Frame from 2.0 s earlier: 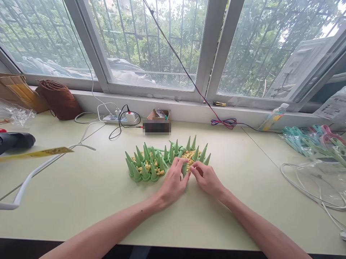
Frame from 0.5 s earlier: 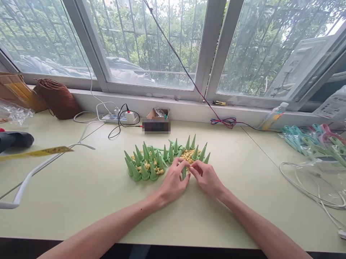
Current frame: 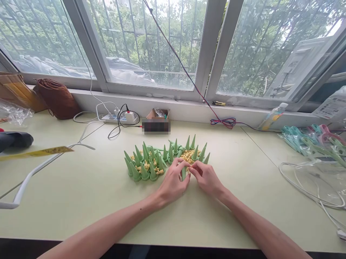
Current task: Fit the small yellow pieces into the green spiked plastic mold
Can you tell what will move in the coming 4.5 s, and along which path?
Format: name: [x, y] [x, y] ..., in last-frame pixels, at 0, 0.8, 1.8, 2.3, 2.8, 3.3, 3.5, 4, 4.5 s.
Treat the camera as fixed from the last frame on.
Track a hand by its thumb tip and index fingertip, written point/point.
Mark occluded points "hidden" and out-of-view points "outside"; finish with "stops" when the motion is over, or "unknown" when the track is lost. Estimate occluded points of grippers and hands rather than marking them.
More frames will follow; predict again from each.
green plastic cone: [183, 173] [183, 177] [185, 178] [184, 176] [185, 182] [186, 181] [186, 181] [187, 178] [189, 175]
left hand: [190, 174]/[192, 169] [189, 166]/[193, 169] [189, 167]/[191, 170] [191, 166]/[191, 172] [189, 170]/[191, 169] [188, 168]/[190, 167] [187, 169]/[190, 167] [186, 166]/[188, 165] [186, 165]/[189, 164]
right hand: [191, 168]/[193, 174] [192, 166]/[194, 174] [192, 166]/[199, 176] [192, 166]/[201, 176] [192, 167]/[201, 177] [193, 164]/[202, 174] [193, 164]/[200, 174] [191, 167]/[194, 173] [191, 171]/[191, 169]

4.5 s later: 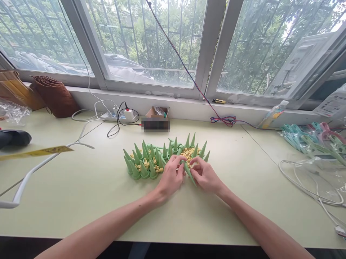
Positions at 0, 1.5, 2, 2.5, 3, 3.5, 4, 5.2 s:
green plastic cone: [189, 173] [189, 170] [188, 170] [184, 170] [183, 171] [179, 172] [176, 172] [172, 173]
left hand: [186, 163]/[189, 162] [190, 176]/[193, 172] [194, 192]/[198, 197] [194, 194]/[194, 200] [195, 193]/[194, 201] [195, 194]/[194, 202] [197, 194]/[194, 202] [194, 192]/[193, 199]
right hand: [191, 169]/[191, 167] [190, 171]/[194, 175] [188, 175]/[196, 179] [186, 178]/[188, 177] [185, 178]/[183, 169] [188, 187]/[179, 167] [186, 179]/[181, 169] [197, 162]/[193, 160]

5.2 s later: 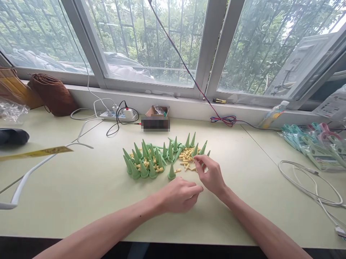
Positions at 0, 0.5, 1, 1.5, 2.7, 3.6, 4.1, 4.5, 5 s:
green plastic cone: [171, 173] [171, 173] [171, 173] [171, 173] [171, 173] [165, 167] stops
green plastic cone: [207, 158] [208, 160] [209, 157] [216, 158] [197, 176] [189, 172] stops
left hand: [194, 192]/[193, 199] [193, 192]/[193, 199] [193, 192]/[193, 199] [192, 189]/[193, 196] [195, 184]/[191, 185] [189, 178]/[186, 180] stops
right hand: [196, 162]/[193, 160] [206, 156]/[203, 151] [207, 154]/[207, 149] [217, 151]/[213, 150] [202, 164]/[188, 164] [207, 156]/[196, 160] [205, 156]/[195, 161] stops

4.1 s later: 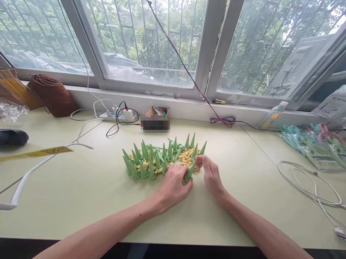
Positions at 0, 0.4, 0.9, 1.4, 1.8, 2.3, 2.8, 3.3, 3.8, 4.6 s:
green plastic cone: hidden hidden hidden hidden [195, 166] [196, 166] [195, 166] [195, 166] [201, 159] hidden
right hand: [205, 157]/[195, 162] [204, 157]/[194, 162] [203, 158]/[194, 162] [204, 157]/[195, 162] [200, 158]/[201, 168] [194, 166]/[193, 168] [194, 170]/[191, 167] [196, 169]/[194, 166] [200, 158]/[200, 161] [193, 168]/[193, 169]

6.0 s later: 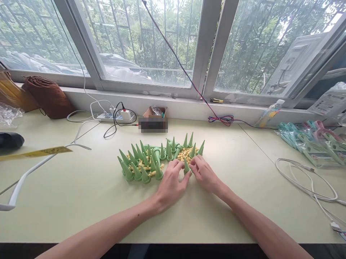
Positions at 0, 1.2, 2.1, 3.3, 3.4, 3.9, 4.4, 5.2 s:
green plastic cone: [187, 168] [182, 162] [186, 161] [190, 166] [188, 163] stops
left hand: [188, 171]/[185, 175] [187, 163]/[187, 163] [192, 167]/[193, 166] [191, 166]/[193, 161] [188, 164]/[190, 159] [187, 163]/[188, 158] [188, 163]/[187, 159] [191, 165]/[189, 163]
right hand: [192, 164]/[193, 169] [191, 162]/[188, 163] [190, 164]/[189, 166] [191, 163]/[190, 167] [192, 163]/[191, 167] [192, 163]/[191, 167] [191, 163]/[190, 167] [191, 164]/[190, 169]

